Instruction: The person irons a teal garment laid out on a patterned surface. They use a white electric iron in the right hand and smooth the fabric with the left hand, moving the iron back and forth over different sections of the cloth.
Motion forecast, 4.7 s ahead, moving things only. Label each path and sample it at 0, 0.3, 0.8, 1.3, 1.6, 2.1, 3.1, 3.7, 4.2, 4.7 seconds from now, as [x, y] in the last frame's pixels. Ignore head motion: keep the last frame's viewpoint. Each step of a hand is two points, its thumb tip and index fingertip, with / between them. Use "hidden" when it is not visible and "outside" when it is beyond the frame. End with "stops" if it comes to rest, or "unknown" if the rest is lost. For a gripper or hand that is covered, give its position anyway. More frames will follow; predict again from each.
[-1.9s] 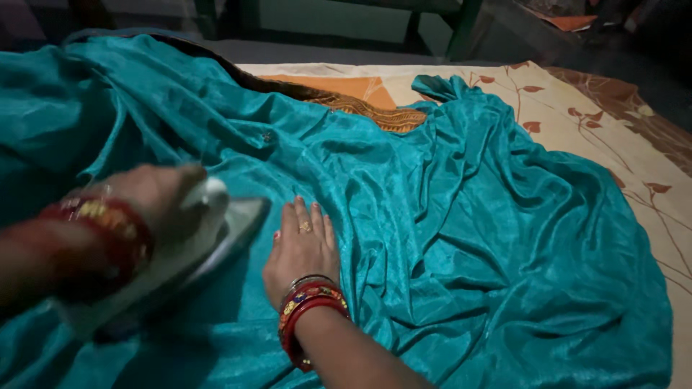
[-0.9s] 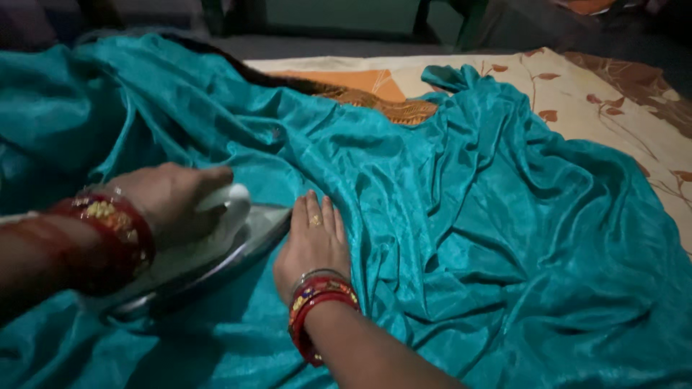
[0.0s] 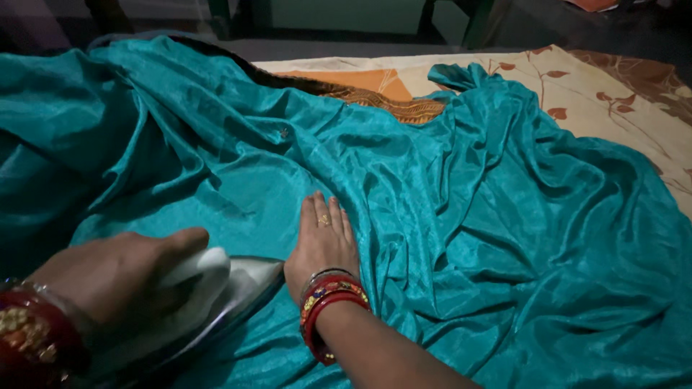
white electric iron: [192, 308] [196, 254] [212, 241] [223, 231] [228, 236] [222, 230] [154, 262] [228, 235] [189, 281] [143, 262]
left hand: [180, 296]/[203, 253] [216, 218]/[216, 171] [230, 202]/[234, 156] [246, 189]/[241, 162] [248, 204]/[239, 166] [244, 190]/[235, 160] [164, 216]/[158, 176] [250, 197]/[243, 159] [195, 256]/[192, 219] [146, 215]/[122, 206]
right hand: [311, 239]/[312, 195] [306, 241]/[311, 196] [313, 238]/[313, 197] [309, 239]/[312, 196] [308, 237]/[311, 198] [308, 236]/[311, 197] [312, 240]/[309, 201] [290, 241]/[295, 232] [296, 256]/[287, 243] [281, 287]/[281, 248]

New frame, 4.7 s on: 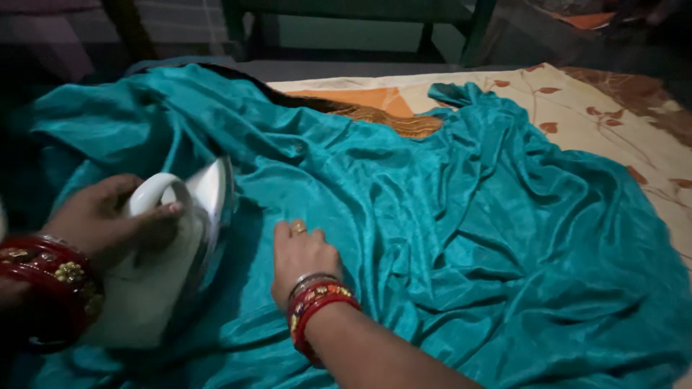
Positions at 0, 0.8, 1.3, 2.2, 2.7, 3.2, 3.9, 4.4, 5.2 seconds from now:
white electric iron: [173, 249] [42, 262] outside [8, 260] outside [91, 233] [249, 200] [266, 187] [276, 168]
teal satin garment with gold border: [382, 229] [382, 229] [382, 229] [382, 229] [382, 229] [382, 229] [378, 181] [378, 176] [367, 164]
left hand: [178, 207]/[156, 201] [15, 294]/outside outside outside outside [44, 184]/[23, 184] [268, 157]/[249, 145] [270, 159]/[257, 146] [266, 148]/[257, 137]
right hand: [290, 273]/[290, 239] [132, 297]/[141, 256] [68, 335]/[64, 276] [57, 330]/[63, 262] [52, 345]/[50, 262] [203, 266]/[194, 234] [317, 195]/[307, 176] [326, 141]/[319, 123] [305, 142]/[305, 126]

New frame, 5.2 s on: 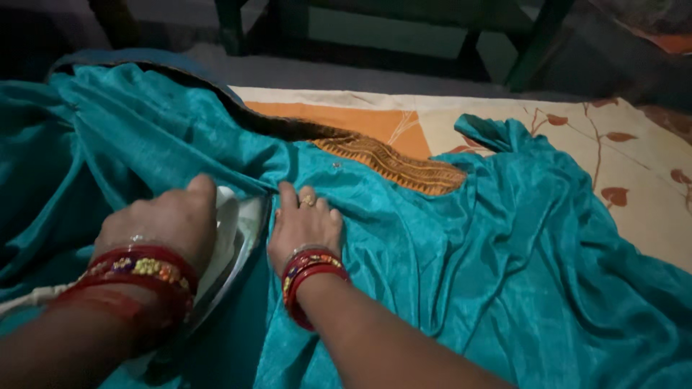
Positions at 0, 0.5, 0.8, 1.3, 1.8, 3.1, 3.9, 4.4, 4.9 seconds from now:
white electric iron: [214, 270] [222, 253] [221, 242] [218, 238] [229, 220] [234, 218] [217, 241] [217, 228] [248, 205]
teal satin garment with gold border: [362, 265] [358, 246] [355, 242] [346, 237] [339, 227] [350, 207] [353, 211] [343, 222] [346, 203]
left hand: [201, 240]/[194, 216] [206, 235]/[199, 209] [209, 222]/[204, 197] [239, 193]/[216, 197] [242, 184]/[225, 183] [242, 186]/[223, 191] [226, 194]/[202, 197] [235, 164]/[214, 172] [262, 155]/[236, 161]
right hand: [280, 212]/[285, 186] [284, 207]/[281, 193] [281, 204]/[280, 183] [280, 205]/[277, 172] [284, 195]/[278, 164] [289, 135]/[285, 115] [285, 133]/[278, 92] [282, 180]/[278, 162] [287, 171]/[280, 149]

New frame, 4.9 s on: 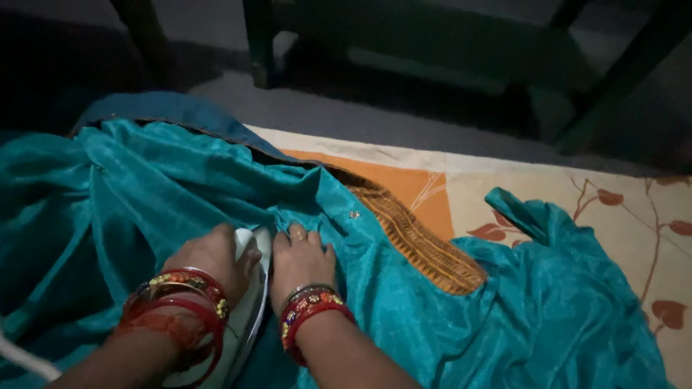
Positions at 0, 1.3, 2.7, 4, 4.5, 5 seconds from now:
white electric iron: [232, 308] outside outside outside outside outside
teal satin garment with gold border: [346, 303] [328, 360] outside outside outside outside
left hand: [255, 250]/[229, 249] [183, 323]/[173, 306] outside outside outside outside
right hand: [284, 262]/[281, 233] [257, 353]/[263, 307] outside outside outside outside

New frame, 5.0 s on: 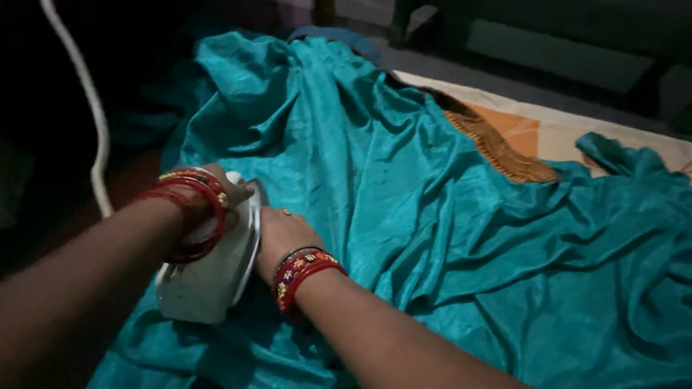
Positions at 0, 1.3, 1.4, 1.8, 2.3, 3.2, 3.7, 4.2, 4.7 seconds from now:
white electric iron: [214, 254] [207, 239] [207, 238] [203, 289] [180, 277] [167, 268] [180, 243] [186, 242] [176, 251]
teal satin garment with gold border: [389, 221] [361, 206] [361, 206] [366, 208] [369, 208] [354, 202] [337, 185] stops
left hand: [245, 185]/[220, 197] [217, 179]/[204, 186] [214, 182]/[202, 189] [207, 216]/[183, 221] [195, 205]/[172, 209] [185, 198]/[164, 203] [185, 204]/[164, 209] [187, 208]/[168, 211] [181, 200]/[163, 203]
right hand: [252, 234]/[263, 224] [258, 217]/[263, 194] [259, 208]/[270, 197] [273, 205]/[274, 203] [290, 193]/[293, 183] [212, 169]/[216, 139] [214, 134]/[211, 119] [184, 157]/[166, 133] [210, 129]/[196, 112]

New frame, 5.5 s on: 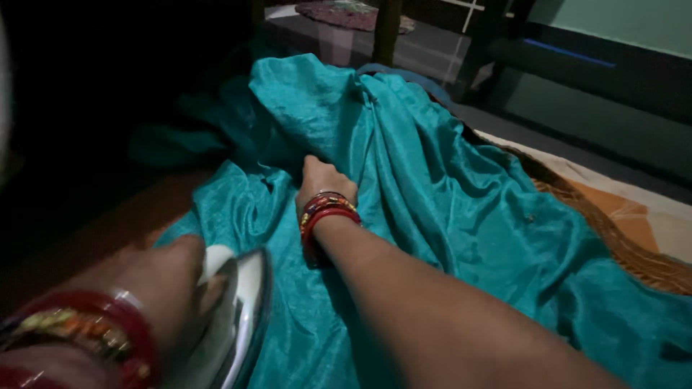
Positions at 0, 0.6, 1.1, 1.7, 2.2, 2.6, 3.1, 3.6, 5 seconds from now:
white electric iron: [218, 326] [205, 283] [158, 304] [193, 323] [195, 317] [171, 263] [152, 312] [179, 323] [264, 303]
teal satin garment with gold border: [427, 259] [419, 256] [419, 256] [418, 252] [421, 255] [415, 253] [421, 251] [433, 274] [425, 261]
left hand: [221, 284]/[195, 280] [233, 213]/[215, 212] [212, 261]/[190, 263] [213, 275]/[191, 275] [208, 259]/[188, 260] [205, 187]/[188, 190] [182, 227]/[164, 229] [204, 230]/[183, 231] [301, 213]/[274, 217]
right hand: [312, 181]/[311, 170] [294, 199]/[293, 178] [291, 249]/[286, 213] [317, 187]/[324, 180] [335, 184]/[337, 177] [296, 178]/[298, 150] [240, 221]/[226, 195] [300, 243]/[300, 213] [355, 217]/[357, 211]

